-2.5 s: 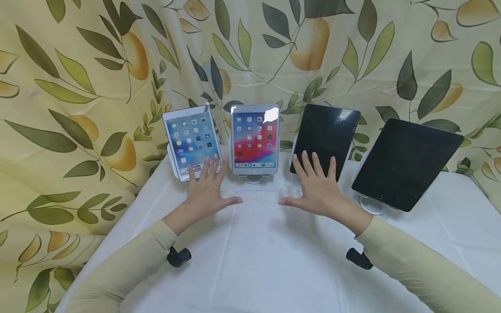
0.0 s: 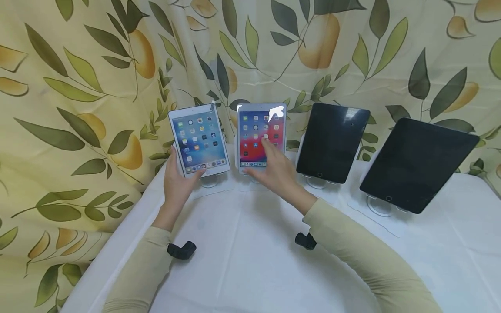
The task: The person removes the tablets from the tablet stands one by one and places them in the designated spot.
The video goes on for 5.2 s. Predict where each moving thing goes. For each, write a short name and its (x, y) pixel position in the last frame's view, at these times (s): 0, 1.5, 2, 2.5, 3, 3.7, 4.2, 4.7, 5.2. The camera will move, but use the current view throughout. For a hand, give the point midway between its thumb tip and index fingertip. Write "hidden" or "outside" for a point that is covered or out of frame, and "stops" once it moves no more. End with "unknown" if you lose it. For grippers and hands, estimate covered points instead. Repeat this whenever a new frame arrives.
white tablet with blue screen: (199, 141) (199, 141) (199, 141) (199, 141) (198, 141) (198, 142) (200, 146) (209, 159) (219, 170)
left hand: (199, 158) (196, 165) (196, 162) (196, 163) (195, 163) (188, 159) (187, 155) (195, 160) (205, 168)
right hand: (261, 154) (233, 150) (228, 150) (227, 151) (229, 150) (232, 150) (235, 151) (243, 158) (253, 172)

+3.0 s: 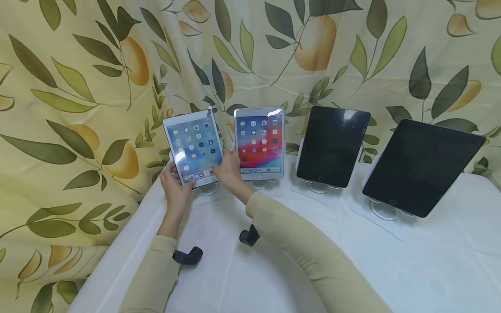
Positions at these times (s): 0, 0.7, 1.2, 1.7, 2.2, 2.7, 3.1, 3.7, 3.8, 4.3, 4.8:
white tablet with blue screen: (194, 148) (194, 149) (196, 153) (206, 167) (216, 179) (215, 205) (213, 221) (214, 233) stops
left hand: (192, 170) (185, 166) (184, 163) (191, 168) (202, 176) (204, 194) (205, 208) (207, 222) (207, 223) (204, 224) (211, 205)
right hand: (226, 156) (230, 156) (232, 157) (241, 164) (251, 178) (251, 203) (249, 220) (248, 236) (247, 235) (247, 232) (251, 213)

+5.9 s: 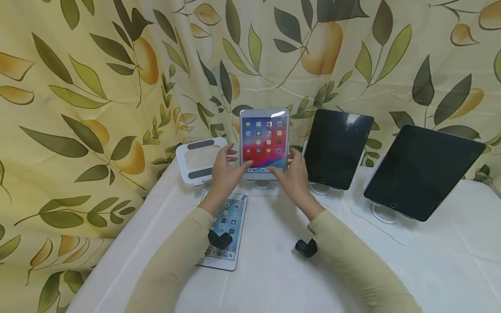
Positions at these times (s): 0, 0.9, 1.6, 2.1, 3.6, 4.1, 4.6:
white tablet with red screen: (264, 144) (264, 145) (265, 148) (270, 155) (284, 225) (282, 237) (279, 237)
left hand: (251, 151) (257, 145) (255, 147) (258, 154) (267, 217) (268, 225) (268, 224)
right hand: (288, 157) (289, 143) (292, 148) (300, 155) (319, 225) (317, 236) (314, 236)

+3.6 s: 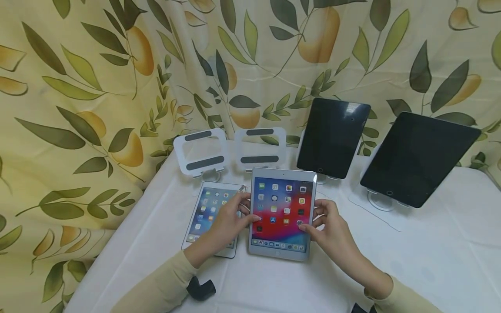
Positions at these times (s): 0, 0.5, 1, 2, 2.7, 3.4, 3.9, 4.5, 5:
white tablet with red screen: (282, 215) (280, 226) (277, 227) (275, 230) stops
black tablet: (333, 138) (333, 138) (333, 138) (333, 138) (333, 138) (333, 138) (333, 138) (336, 141) (347, 141)
left hand: (265, 207) (266, 215) (266, 214) (281, 200) (304, 159) (316, 139) (319, 137) (317, 136) (325, 140)
right hand: (316, 214) (314, 224) (311, 225) (314, 201) (342, 167) (353, 145) (354, 144) (358, 146) (374, 149)

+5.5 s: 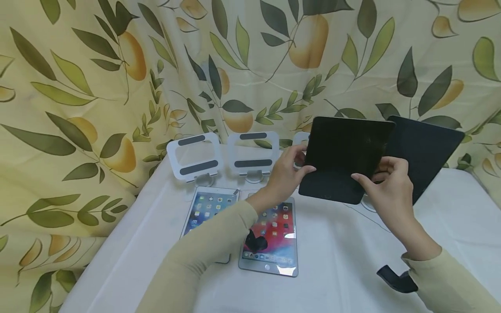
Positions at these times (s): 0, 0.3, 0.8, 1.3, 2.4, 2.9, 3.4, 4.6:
black tablet: (344, 160) (348, 172) (350, 196) (353, 226) (342, 235) (336, 237) (335, 241) (336, 244)
left hand: (320, 159) (323, 171) (326, 195) (328, 222) (323, 225) (318, 228) (317, 233) (360, 178)
right hand: (375, 168) (381, 181) (385, 206) (389, 233) (376, 234) (366, 235) (364, 238) (418, 189)

